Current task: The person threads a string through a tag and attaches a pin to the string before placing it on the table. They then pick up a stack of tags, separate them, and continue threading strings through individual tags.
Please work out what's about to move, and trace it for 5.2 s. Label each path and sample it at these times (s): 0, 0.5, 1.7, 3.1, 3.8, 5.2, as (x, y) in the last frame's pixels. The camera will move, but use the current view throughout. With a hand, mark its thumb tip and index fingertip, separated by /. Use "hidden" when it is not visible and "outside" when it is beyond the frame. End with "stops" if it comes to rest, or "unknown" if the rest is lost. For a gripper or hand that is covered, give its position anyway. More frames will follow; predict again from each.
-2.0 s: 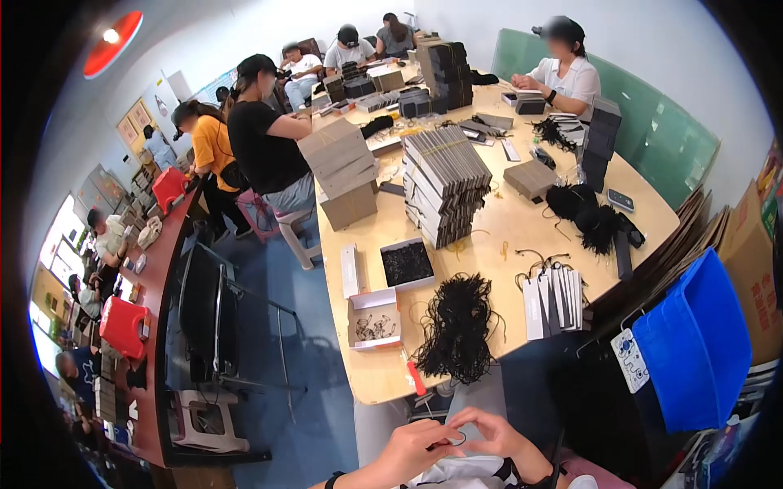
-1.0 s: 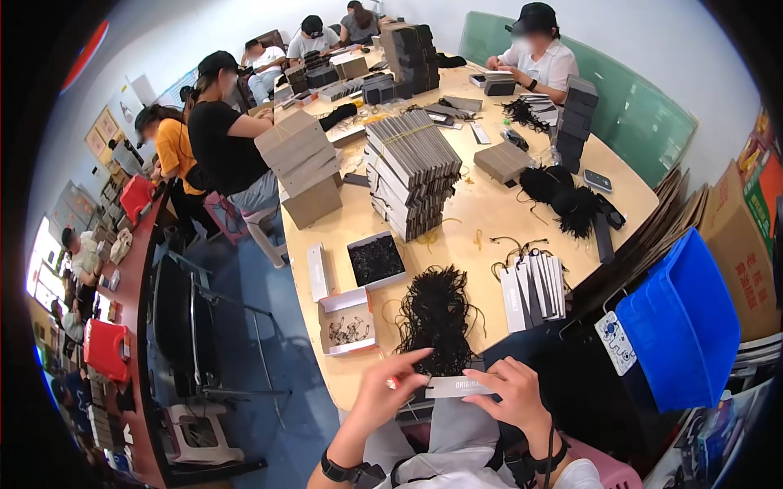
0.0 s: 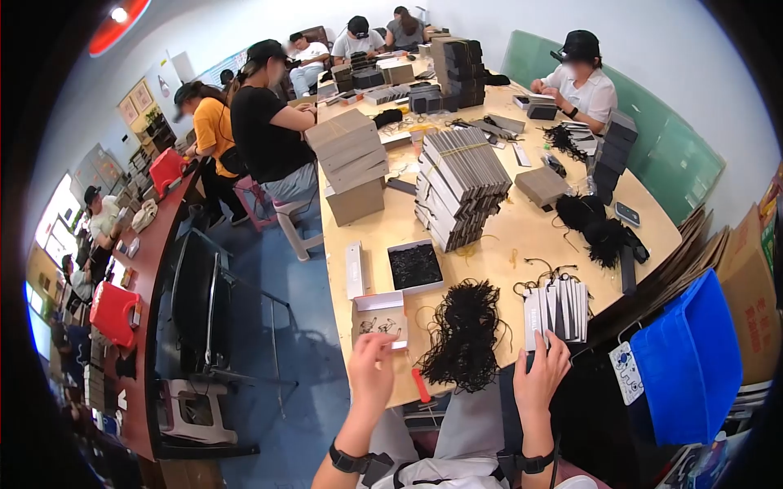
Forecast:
black string: hidden hidden (420, 367) (414, 364) (418, 379) (427, 407)
small safety pin: hidden hidden (379, 331) (408, 367) (413, 387) hidden
left hand: (395, 347)/(400, 337) (386, 322)/(383, 320) (378, 334)/(377, 328) (410, 380)/(405, 368) (418, 393)/(405, 368) (424, 421)/(413, 378)
right hand: (527, 353)/(542, 333) (431, 360)/(432, 352) (421, 364)/(425, 360) (419, 370)/(418, 371) (431, 372)/(434, 372) (424, 425)/(431, 404)

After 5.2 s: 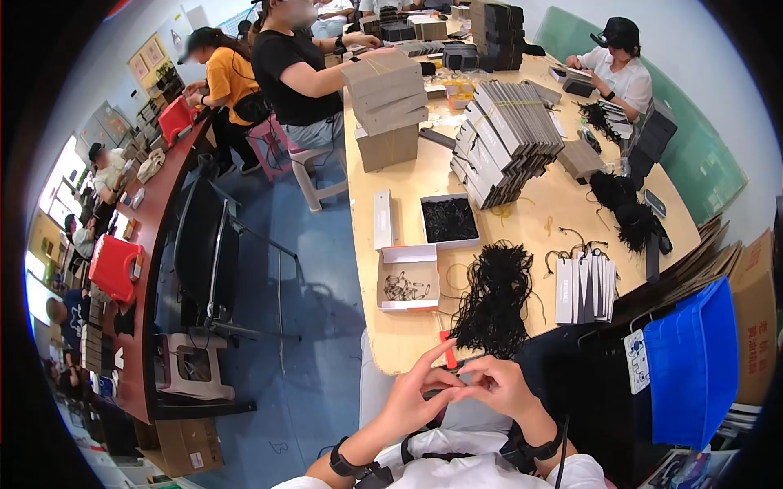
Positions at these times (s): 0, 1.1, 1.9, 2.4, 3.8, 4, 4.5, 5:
left hand: (456, 391)/(449, 341) (430, 362)/(419, 338) (468, 376)/(456, 346) (461, 403)/(456, 365) (454, 369)/(448, 350) (457, 371)/(452, 351) (457, 374)/(450, 353) (458, 378)/(450, 355)
right hand: (455, 395)/(464, 372) (494, 390)/(492, 385) (481, 376)/(490, 377) (478, 392)/(470, 374) (463, 375)/(469, 370) (463, 380)/(467, 374) (467, 376)/(469, 370) (471, 372)/(471, 367)

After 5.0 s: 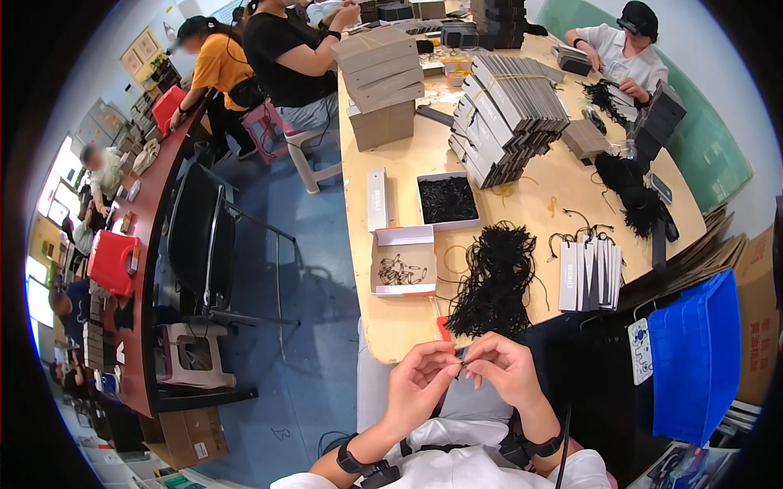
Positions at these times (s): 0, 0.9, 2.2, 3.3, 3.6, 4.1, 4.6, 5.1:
left hand: (455, 369)/(447, 344) (458, 374)/(453, 348) (463, 368)/(465, 362) (457, 375)/(455, 370) (454, 369)/(454, 362) (458, 364)/(455, 360) (452, 363)/(455, 356) (455, 372)/(452, 363)

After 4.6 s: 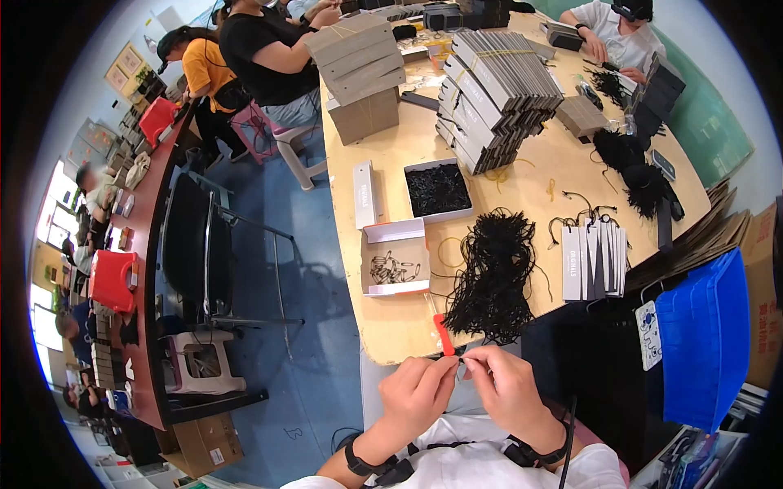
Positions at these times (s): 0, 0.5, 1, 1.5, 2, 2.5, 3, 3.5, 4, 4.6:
black string: (460, 359) (458, 369) (456, 365) (464, 366) (457, 376) (479, 397) (493, 386) (484, 393) (489, 365) (468, 370)
left hand: (449, 366)/(451, 360) (453, 376)/(449, 367) (448, 366)/(453, 360) (456, 367)/(457, 365) (455, 370)/(456, 367) (442, 397)/(449, 392) (450, 386)/(452, 382) (435, 392)/(454, 393) (452, 382)/(449, 373) (446, 368)/(447, 366)
right hand: (472, 361)/(472, 358) (467, 368)/(467, 362) (466, 369)/(463, 356) (480, 368)/(476, 365) (469, 380)/(470, 372) (501, 402)/(499, 394) (530, 372)/(529, 370) (510, 393)/(510, 390) (518, 355)/(518, 356) (485, 363)/(486, 362)

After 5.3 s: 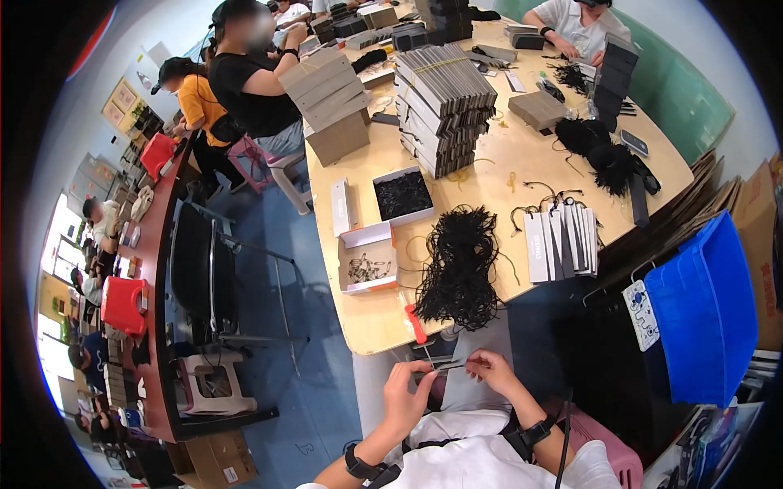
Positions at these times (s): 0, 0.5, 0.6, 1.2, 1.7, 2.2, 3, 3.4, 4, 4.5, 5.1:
gray paper tag: hidden hidden hidden hidden hidden (520, 295) (532, 257) stops
black string: (450, 367) (453, 378) (452, 377) (449, 383) (467, 323) (481, 264) (502, 218) stops
black string: hidden hidden hidden hidden hidden hidden hidden (424, 233) (400, 288) (403, 284) (407, 290)
left hand: (431, 374)/(426, 372) (434, 380)/(430, 377) (431, 386)/(427, 383) (441, 395)/(436, 390) (456, 395)/(455, 379) (442, 273)/(435, 255) (375, 265)/(370, 263) (360, 248)/(360, 236) (389, 287)/(384, 270) (393, 292)/(390, 277) (396, 294)/(396, 279)
right hand: (467, 365)/(466, 366) (474, 370)/(470, 369) (476, 375)/(473, 372) (461, 385)/(462, 378) (447, 404)/(443, 370) (520, 296)/(523, 301) (417, 271)/(416, 263) (431, 231)/(435, 228) (411, 291)/(406, 274) (416, 290)/(412, 275) (414, 295)/(411, 283)

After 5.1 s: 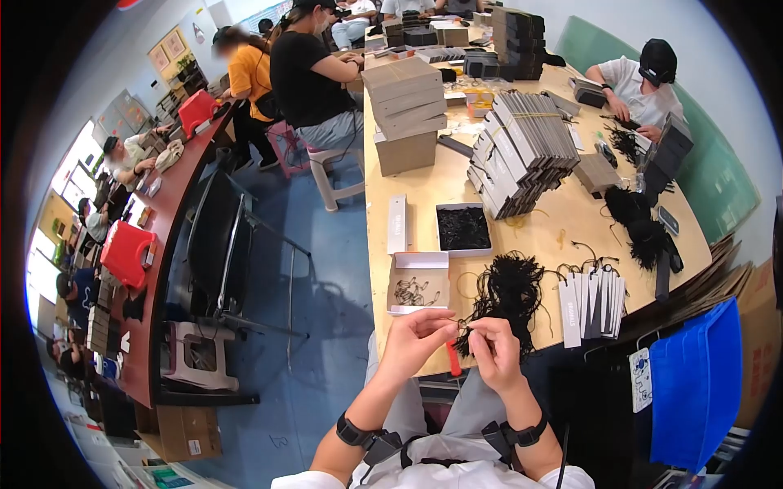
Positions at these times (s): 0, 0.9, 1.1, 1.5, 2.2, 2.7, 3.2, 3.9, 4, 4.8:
black string: (465, 326) (459, 335) (461, 332) (461, 358) (479, 338) (474, 384) (476, 385) (461, 393) (460, 394) (466, 378)
small safety pin: (458, 323) (454, 327) (456, 329) (457, 320) (471, 346) hidden hidden hidden hidden hidden
left hand: (452, 328)/(452, 313) (448, 331)/(450, 315) (450, 335)/(453, 319) (452, 325)/(452, 314) (466, 348)/(468, 345) (467, 388)/(470, 381) (454, 393)/(464, 394) (455, 393)/(452, 391) (455, 393)/(450, 386) (466, 390)/(462, 373)
right hand: (472, 333)/(473, 322) (472, 348)/(467, 335) (473, 346)/(472, 329) (474, 359)/(468, 352) (495, 331)/(493, 334) (485, 407)/(478, 393) (488, 379)/(486, 373) (464, 391)/(464, 381) (463, 391)/(463, 381) (466, 383)/(469, 380)

